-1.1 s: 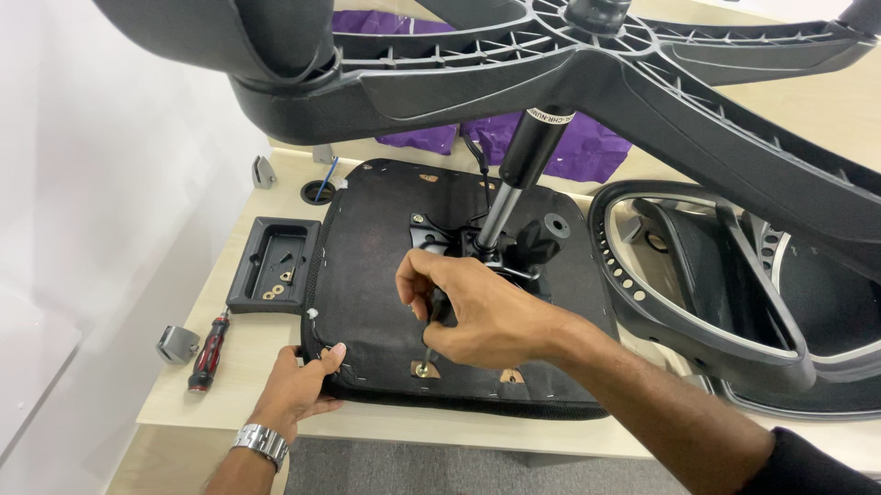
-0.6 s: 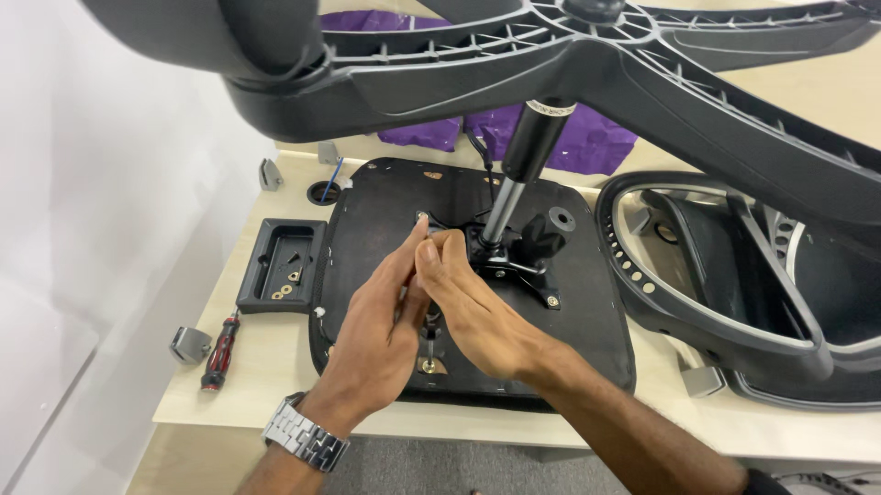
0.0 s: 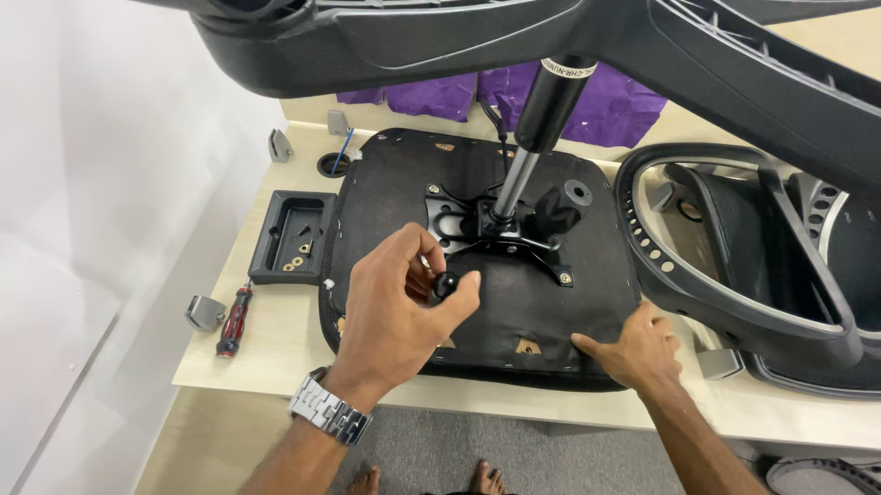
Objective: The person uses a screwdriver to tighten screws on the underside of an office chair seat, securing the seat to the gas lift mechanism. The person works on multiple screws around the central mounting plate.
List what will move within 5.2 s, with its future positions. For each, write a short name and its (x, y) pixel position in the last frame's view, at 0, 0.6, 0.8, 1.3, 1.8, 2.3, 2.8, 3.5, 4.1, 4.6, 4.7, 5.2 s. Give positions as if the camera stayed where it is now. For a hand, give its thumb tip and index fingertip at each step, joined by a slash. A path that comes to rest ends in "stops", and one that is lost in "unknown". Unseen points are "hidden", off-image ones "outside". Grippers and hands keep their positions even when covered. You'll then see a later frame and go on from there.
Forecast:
black-handled screwdriver: (443, 293) (442, 291) (445, 295) (458, 289) (456, 290) (473, 298) (437, 289) (441, 288) (461, 292) (451, 301) (449, 298) (461, 287)
brass screw with washer: (437, 348) (444, 345) (453, 345) (472, 345) (465, 343) (465, 346) (446, 344) (448, 337) (446, 341) stops
left hand: (471, 278)/(437, 277) (444, 251)/(464, 265) (473, 279)/(443, 280) (456, 223)/(481, 262) (487, 246)/(457, 268) (486, 247)/(510, 281) (476, 244)/(465, 263) (489, 265)/(448, 268) (487, 260)/(493, 262) (475, 249)/(488, 288) (474, 237)/(470, 298) (490, 265)/(446, 270)

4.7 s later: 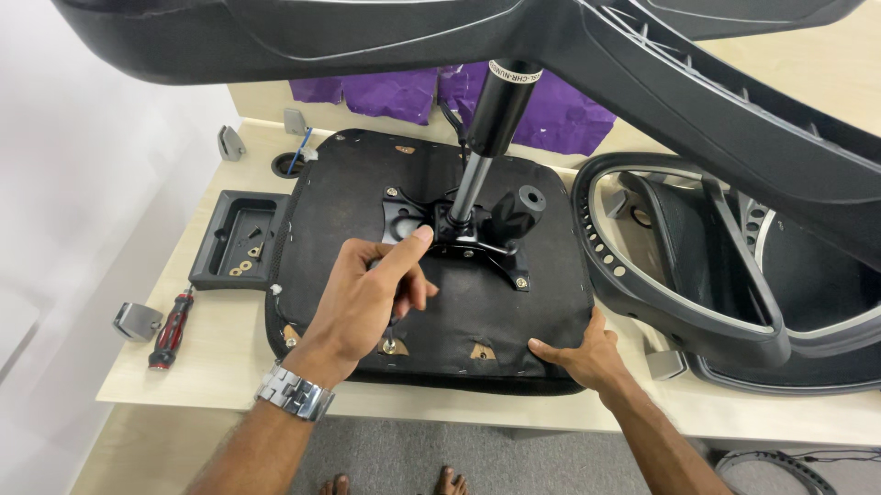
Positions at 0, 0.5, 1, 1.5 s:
left hand: (422, 237)/(419, 300) (438, 266)/(393, 271) (402, 237)/(424, 251) (443, 252)/(435, 285)

